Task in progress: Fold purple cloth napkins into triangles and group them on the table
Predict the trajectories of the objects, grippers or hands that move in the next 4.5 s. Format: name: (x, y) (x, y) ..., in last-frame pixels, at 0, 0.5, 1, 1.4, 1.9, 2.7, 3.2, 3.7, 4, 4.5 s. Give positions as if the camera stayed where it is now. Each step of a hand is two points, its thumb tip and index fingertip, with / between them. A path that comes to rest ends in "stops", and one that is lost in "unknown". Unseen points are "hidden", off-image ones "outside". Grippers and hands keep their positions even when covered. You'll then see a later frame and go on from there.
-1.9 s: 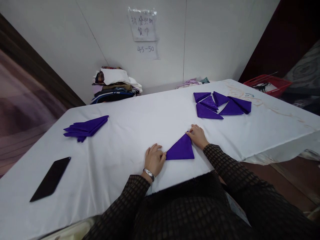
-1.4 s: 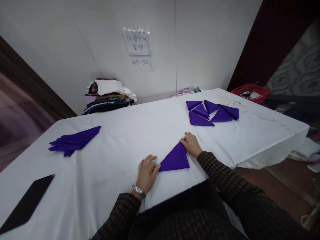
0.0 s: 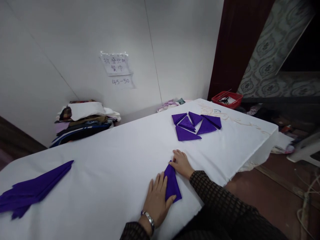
purple cloth napkin: (170, 185) (170, 184) (170, 189) (170, 191) (170, 187) (155, 180) (155, 175) (155, 177) (155, 177) (151, 180)
right hand: (170, 163)/(172, 163) (170, 161)/(173, 161) (165, 168)/(163, 159) (163, 173)/(162, 161) (171, 176)/(167, 161) (143, 176)/(142, 162) (150, 163)/(150, 153) (141, 185)/(140, 169) (144, 182)/(141, 168) (144, 184)/(142, 170)

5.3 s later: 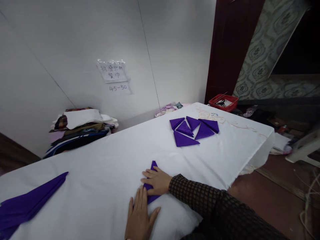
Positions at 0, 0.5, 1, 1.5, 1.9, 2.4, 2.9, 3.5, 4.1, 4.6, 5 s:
purple cloth napkin: (150, 190) (149, 190) (147, 192) (147, 192) (147, 192) (149, 191) (148, 193) (151, 191) (155, 180) (165, 137) (164, 135)
left hand: (157, 207)/(147, 189) (146, 223)/(138, 205) unknown
right hand: (145, 195)/(141, 181) (144, 197)/(141, 181) (144, 197)/(141, 181) (144, 197)/(141, 180) (144, 197)/(141, 181) (145, 196)/(141, 180) (145, 197)/(141, 180) (150, 187)/(143, 176) (159, 176)/(158, 171) (164, 134)/(166, 133) unknown

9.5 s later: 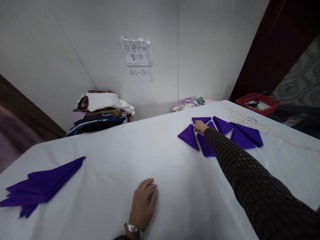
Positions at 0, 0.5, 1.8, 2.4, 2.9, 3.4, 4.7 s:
purple cloth napkin: (52, 181) (52, 181) (52, 181) (52, 181) (52, 181) (52, 181) (119, 169)
left hand: (156, 191)/(157, 187) (155, 193)/(156, 188) (155, 193)/(156, 188) (155, 190)/(158, 188) (160, 209)/(161, 198) (79, 227)/(79, 222) (119, 184)/(123, 180)
right hand: (190, 127)/(192, 125) (189, 124)/(191, 124) (187, 124)/(188, 124) (184, 148)/(184, 140) (167, 216)/(161, 199) (163, 228)/(155, 214) (156, 236)/(148, 210)

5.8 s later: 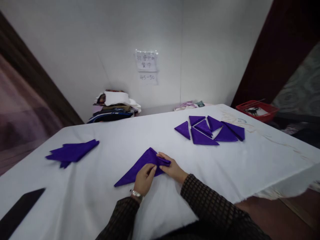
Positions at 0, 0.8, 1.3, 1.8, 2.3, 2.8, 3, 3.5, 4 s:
purple cloth napkin: (145, 165) (144, 168) (147, 166) (153, 171) (162, 168) (156, 166) (156, 165) (154, 167) (147, 172)
left hand: (156, 168)/(157, 168) (152, 163)/(151, 169) (151, 166)/(150, 170) (163, 177)/(161, 180) (148, 169)/(148, 173) (130, 170)/(129, 176) (132, 171)/(129, 173) (130, 172)/(125, 166) (105, 177)/(103, 171)
right hand: (159, 167)/(158, 153) (161, 180)/(150, 170) (159, 178)/(157, 168) (161, 166)/(162, 169) (173, 151)/(173, 155) (178, 150)/(180, 153) (180, 149)/(181, 144) (181, 168)/(171, 161) (183, 153)/(185, 159)

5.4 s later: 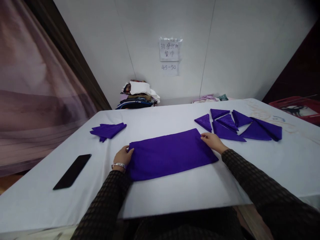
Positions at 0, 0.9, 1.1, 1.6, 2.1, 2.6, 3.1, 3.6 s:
left hand: (133, 149)/(130, 147) (132, 153)/(131, 148) (132, 152)/(130, 147) (132, 151)/(126, 144) (132, 150)/(129, 146) (132, 150)/(131, 148) (132, 151)/(131, 147) (133, 152)/(136, 149)
right hand: (201, 137)/(200, 136) (198, 127)/(199, 128) (203, 129)/(203, 129) (210, 144)/(210, 143) (207, 137)/(209, 138) (184, 144)/(182, 138) (186, 155)/(182, 153) (198, 159)/(192, 158)

